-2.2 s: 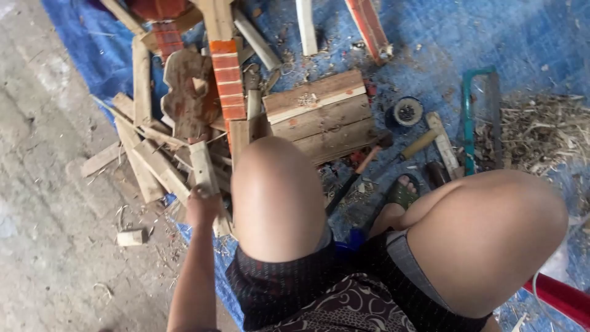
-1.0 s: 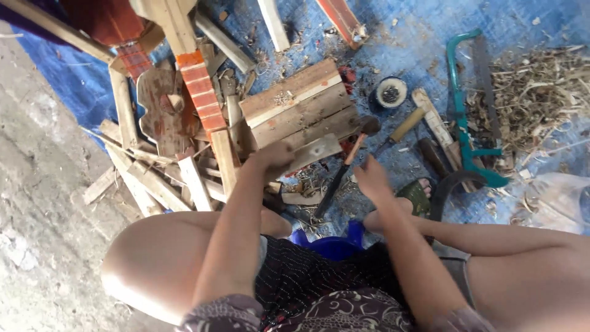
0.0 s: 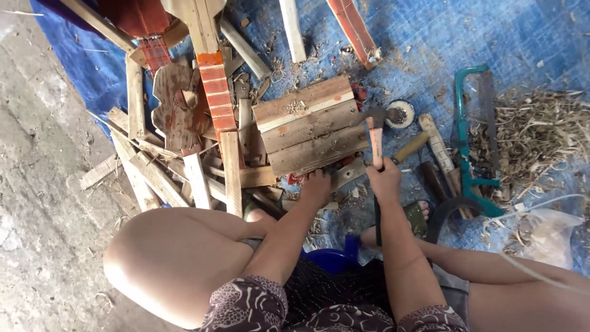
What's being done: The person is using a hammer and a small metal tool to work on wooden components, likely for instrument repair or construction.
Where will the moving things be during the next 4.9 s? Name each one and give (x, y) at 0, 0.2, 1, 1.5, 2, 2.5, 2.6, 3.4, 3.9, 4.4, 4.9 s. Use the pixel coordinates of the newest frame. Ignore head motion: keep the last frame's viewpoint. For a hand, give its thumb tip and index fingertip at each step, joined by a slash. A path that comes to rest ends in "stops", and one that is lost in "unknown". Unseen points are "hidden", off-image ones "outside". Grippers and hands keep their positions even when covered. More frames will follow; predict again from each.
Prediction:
claw hammer with black grip: (378, 166) (345, 156) (308, 141) stops
chisel with dark wooden handle: (434, 186) (434, 186) (434, 186) (434, 186) (434, 186) (443, 186) (439, 187) (380, 161) (374, 163) (373, 160) (369, 161)
left hand: (326, 193)/(326, 179) (327, 188)/(324, 179) (294, 184)/(288, 192) (295, 173)/(290, 182) (295, 164)/(287, 166) (299, 170)/(288, 170) stops
right hand: (372, 169)/(373, 162) (338, 161)/(342, 152) (388, 167)/(391, 154) (391, 174)/(397, 170) (406, 174)/(417, 171) (424, 182)/(435, 172) (420, 182)/(429, 177) (382, 153)/(394, 153) (377, 160)/(388, 151) (380, 165)/(386, 150) (372, 162)/(381, 150)

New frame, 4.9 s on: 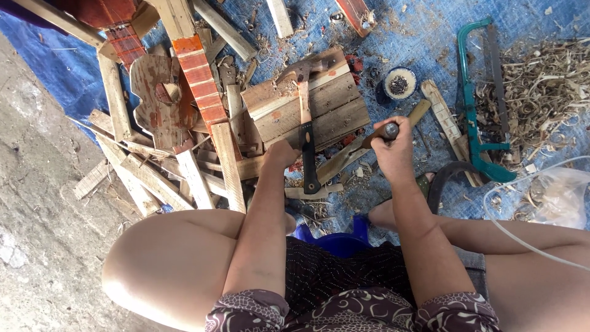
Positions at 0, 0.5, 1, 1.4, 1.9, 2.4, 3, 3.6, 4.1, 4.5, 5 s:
claw hammer with black grip: (305, 123) (305, 123) (305, 123) (305, 123) (305, 123) (305, 123) (303, 122) (331, 72) (419, 177) (448, 198) (431, 194)
chisel with dark wooden handle: (375, 139) (381, 136) (382, 137) (381, 137) (373, 139) (360, 140) (352, 140) (352, 138) (352, 136) (366, 145) (362, 146)
left hand: (300, 153)/(290, 151) (299, 153)/(290, 151) (300, 154)/(290, 152) (300, 154)/(290, 152) (310, 146)/(304, 145) (362, 147)/(364, 136) (340, 129)/(342, 123) (355, 133)/(357, 132) (366, 141)/(356, 141) (368, 150)/(366, 147) (367, 151)/(360, 151)
right hand: (377, 139)/(386, 124) (386, 125)/(401, 120) (388, 124)/(405, 121) (386, 124)/(404, 121) (368, 130)/(387, 124) (344, 137)/(360, 128) (286, 132)/(301, 99) (318, 65)/(319, 62) (405, 172)/(393, 165) (444, 199)/(425, 184) (429, 199)/(415, 193)

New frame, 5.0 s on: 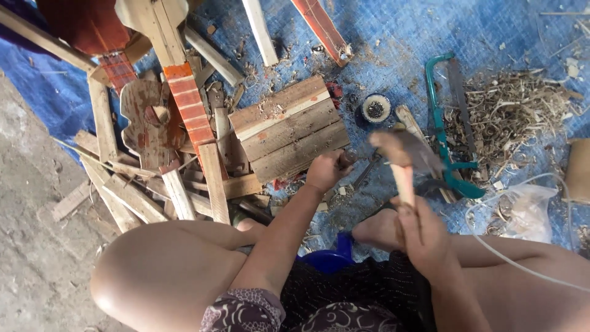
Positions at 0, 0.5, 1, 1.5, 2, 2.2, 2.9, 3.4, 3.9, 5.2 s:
short wooden slat with a hole: hidden hidden hidden hidden hidden hidden (292, 144) (278, 153) (273, 157) (228, 126)
claw hammer with black grip: (407, 205) (386, 206) (390, 203) (379, 202) (410, 207) (390, 197) (394, 199) (376, 171) (330, 137) (364, 75)
chisel with dark wooden handle: (345, 161) (347, 158) (344, 159) (344, 157) (350, 158) (349, 156) (272, 98) (274, 91) (272, 99) (288, 107)
left hand: (350, 166)/(343, 166) (348, 166)/(342, 168) (350, 165)/(346, 164) (349, 163)/(346, 162) (352, 166)/(349, 160) (351, 167)/(347, 159) (294, 98)/(268, 99) (286, 101)/(273, 84) (285, 102)/(274, 97) (288, 121)/(301, 95)
right hand: (405, 208)/(392, 204) (379, 209)/(373, 214) (411, 212)/(403, 205) (375, 210)/(379, 202) (397, 208)/(392, 201) (386, 195)/(377, 200) (388, 197)/(377, 204) (363, 173)/(344, 176) (305, 116)/(307, 134) (348, 61)/(331, 74)

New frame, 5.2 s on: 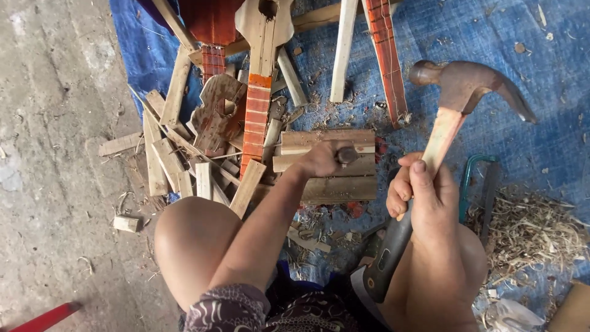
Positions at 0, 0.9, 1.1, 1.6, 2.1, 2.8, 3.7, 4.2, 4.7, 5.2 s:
short wooden slat with a hole: (300, 163) (306, 175) (334, 165) (335, 190) (329, 184) (349, 177) (354, 179) stops
claw hammer with black grip: (424, 171) (440, 191) (435, 190) (432, 195) (436, 203) (432, 209) stops
chisel with dark wooden handle: (342, 155) (366, 156) (338, 146) (303, 164) (330, 149) (313, 144) (332, 147) (336, 150) stops
left hand: (337, 167)/(358, 150) (360, 172)/(361, 161) (354, 161)/(350, 147) (298, 169)/(297, 154) (338, 151)/(325, 145) (326, 142)/(310, 136) (338, 159)/(328, 143) (344, 163)/(334, 145) stops
right hand: (421, 163)/(401, 163) (430, 180)/(416, 175) (426, 179)/(413, 175) (421, 184)/(409, 178) (420, 194)/(413, 188) (416, 197)/(409, 188) (414, 201)/(410, 185) stops

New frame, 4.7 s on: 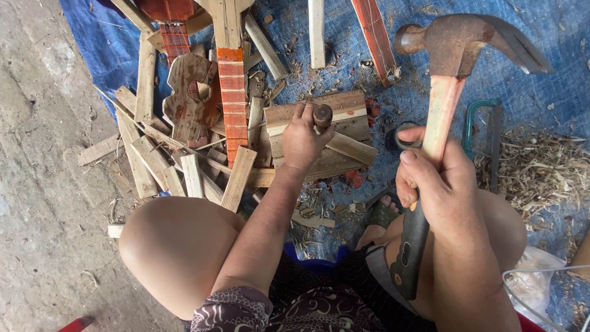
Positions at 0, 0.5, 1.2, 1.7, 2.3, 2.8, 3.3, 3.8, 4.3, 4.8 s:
claw hammer with black grip: (431, 159) (429, 160) (410, 168) (389, 183) (394, 196) (379, 195) (377, 184) (395, 195) (392, 191) (393, 187)
chisel with dark wooden handle: (321, 118) (321, 118) (321, 120) (325, 123) (327, 124) (327, 125) (331, 125) (326, 125) stops
left hand: (332, 132)/(318, 113) (332, 130)/(317, 113) (333, 131)/(316, 115) (338, 134)/(324, 125) (339, 133)/(324, 127) (338, 135)/(324, 125) (343, 135)/(326, 130) (337, 138)/(319, 136) (337, 137)/(318, 135) (341, 133)/(327, 120)
right hand: (407, 154)/(401, 138) (406, 156)/(400, 140) (387, 162)/(380, 145) (380, 188)/(364, 165) (369, 202)/(366, 172) (364, 199)/(364, 170) (362, 188)/(356, 174) (382, 204)/(366, 178) (372, 195)/(363, 176) (398, 166)/(372, 166)

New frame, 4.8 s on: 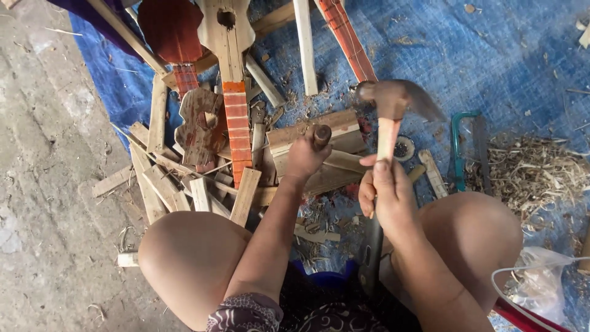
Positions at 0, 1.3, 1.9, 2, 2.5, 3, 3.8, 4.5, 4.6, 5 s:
short wooden slat with a hole: (339, 160) (339, 160) (339, 160) (339, 160) (339, 160) (339, 160) (339, 160) (329, 153) stops
claw hammer with black grip: (382, 180) (406, 174) (402, 175) (402, 175) (388, 181) (411, 197) (358, 178) (390, 178) stops
chisel with dark wooden handle: (320, 138) (302, 126) (305, 127) (305, 127) (310, 132) (314, 134) (323, 133) (297, 134) (283, 134) (279, 140)
left hand: (334, 145)/(321, 136) (317, 129)/(296, 126) (314, 139)/(301, 123) (314, 139)/(301, 123) (318, 143)/(308, 128) (323, 144)/(316, 138) (330, 146)/(321, 137) (310, 142)/(304, 138) (292, 136)/(287, 130) (280, 136)/(270, 135)
right hand: (383, 160)/(361, 164) (409, 167)/(384, 161) (404, 166)/(380, 159) (404, 167)/(380, 160) (388, 170)/(367, 166) (396, 201)/(380, 174) (351, 171)/(339, 176) (393, 176)/(367, 170) stops

